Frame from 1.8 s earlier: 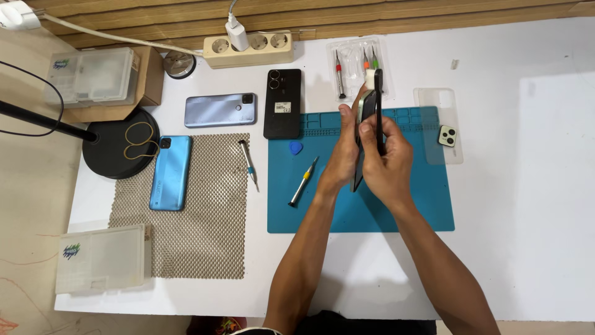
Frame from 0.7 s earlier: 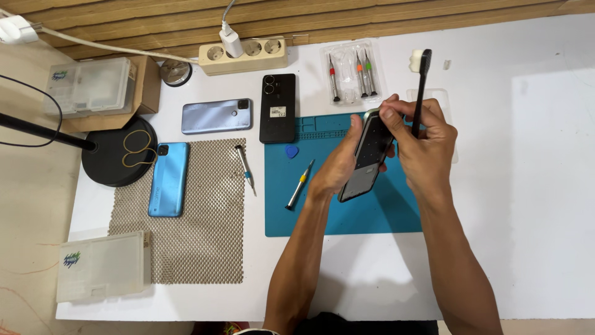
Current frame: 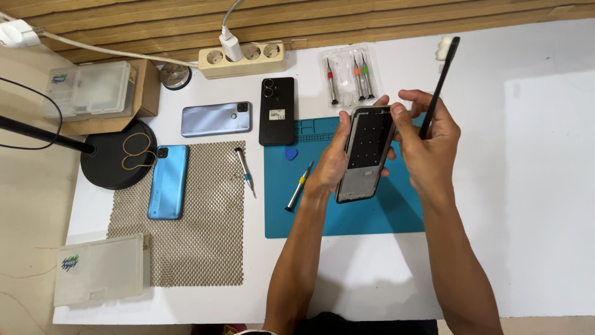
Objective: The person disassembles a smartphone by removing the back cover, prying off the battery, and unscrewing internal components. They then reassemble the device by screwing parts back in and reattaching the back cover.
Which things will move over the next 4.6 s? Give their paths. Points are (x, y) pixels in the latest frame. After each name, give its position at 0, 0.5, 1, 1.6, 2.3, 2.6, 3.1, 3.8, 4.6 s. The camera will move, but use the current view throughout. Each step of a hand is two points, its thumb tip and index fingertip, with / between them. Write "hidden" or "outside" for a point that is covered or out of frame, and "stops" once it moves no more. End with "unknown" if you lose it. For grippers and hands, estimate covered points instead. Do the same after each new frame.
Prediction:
opened smartphone body: (365, 154) (364, 159) (360, 156) (371, 132) (366, 138) (361, 145) (360, 151) stops
black toothbrush with white bristles: (438, 90) (425, 97) (426, 97) (421, 96) (436, 103) (442, 102) (444, 105) (440, 110) (424, 115)
left hand: (339, 115)/(384, 106) (340, 117)/(392, 127) (340, 130)/(387, 126) (346, 142)/(382, 116) (340, 144)/(380, 121) (330, 130)/(379, 132) (323, 127)/(360, 132) (331, 115)/(387, 124) (336, 110)/(390, 122)
right hand: (396, 106)/(396, 99) (398, 111)/(391, 110) (391, 116)/(388, 113) (398, 112)/(385, 104) (391, 122)/(391, 119) (400, 117)/(393, 114) (403, 117)/(392, 113) (403, 116)/(402, 114) (395, 113)/(398, 109)

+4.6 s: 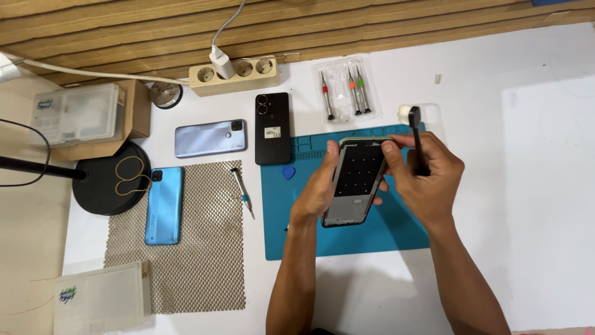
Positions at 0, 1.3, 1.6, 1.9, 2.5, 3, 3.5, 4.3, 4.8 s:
opened smartphone body: (355, 182) (355, 177) (334, 171) (328, 166) (324, 165) (332, 151) (365, 183) (344, 194) (344, 192)
black toothbrush with white bristles: (417, 145) (420, 144) (400, 172) (442, 137) (404, 153) stops
left hand: (327, 142)/(383, 149) (318, 137)/(375, 139) (295, 134)/(355, 131) (286, 131)/(347, 124) (281, 133)/(339, 124) (280, 135)/(328, 113) (303, 207)/(287, 197) (296, 202)/(294, 190) (301, 198)/(297, 185)
right hand: (387, 143)/(391, 138) (414, 145)/(420, 151) (402, 173)/(407, 184) (441, 145)/(442, 137) (398, 143)/(404, 143) (365, 177)/(359, 171) (388, 179)/(385, 179) (349, 223)/(354, 172) (336, 226)/(347, 170)

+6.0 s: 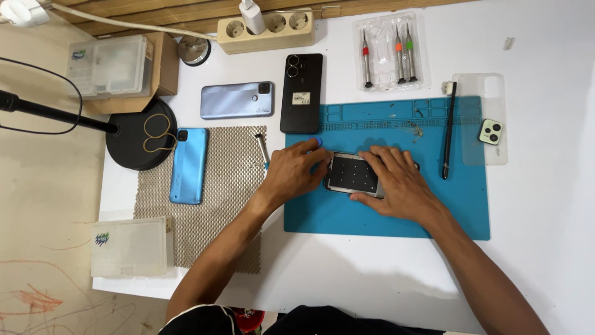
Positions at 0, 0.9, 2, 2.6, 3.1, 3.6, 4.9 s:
left hand: (326, 161)/(327, 156) (350, 168)/(350, 164) (351, 170)/(354, 167) (357, 173)/(357, 167) (358, 171)/(362, 167) (365, 175)/(368, 170) (388, 184)/(388, 182)
right hand: (351, 203)/(365, 155) (356, 207)/(373, 149) (385, 220)/(408, 166) (387, 219)/(409, 165) (385, 220)/(406, 166) (385, 221)/(404, 166) (385, 220)/(413, 150)

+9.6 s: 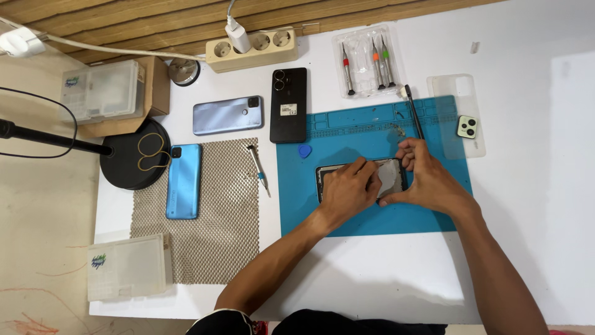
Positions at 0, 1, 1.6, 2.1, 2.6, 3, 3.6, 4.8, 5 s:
left hand: (374, 176)/(373, 173) (378, 169)/(377, 168) (372, 169)/(371, 169) (374, 168)/(373, 169) (377, 170)/(376, 169) (378, 170)/(378, 168) (379, 172)/(377, 168) (340, 164)/(338, 161) (330, 166)/(329, 162)
right hand: (382, 211)/(405, 144) (383, 211)/(404, 146) (383, 210)/(405, 146) (381, 211)/(404, 146) (380, 211)/(402, 148) (380, 209)/(407, 140) (382, 210)/(407, 143) (399, 153)/(399, 150) (405, 151)/(408, 151)

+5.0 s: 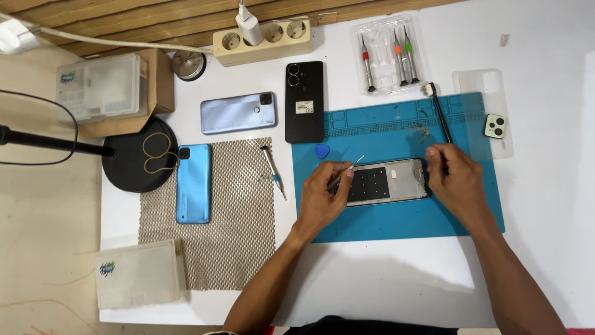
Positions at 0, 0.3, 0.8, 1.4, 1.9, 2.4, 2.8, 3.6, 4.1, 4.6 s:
left hand: (351, 171)/(348, 166) (347, 169)/(345, 165) (354, 175)/(352, 168) (410, 175)/(410, 164) (408, 174)/(409, 162) (409, 176)/(413, 162) (405, 181)/(412, 170) (406, 182)/(413, 172) (407, 176)/(410, 163) (399, 177)/(402, 163)
right hand: (427, 153)/(430, 153) (410, 164)/(411, 153) (417, 173)/(419, 151) (418, 210)/(434, 136) (417, 209)/(437, 132) (417, 209)/(436, 134) (417, 210)/(435, 135) stops

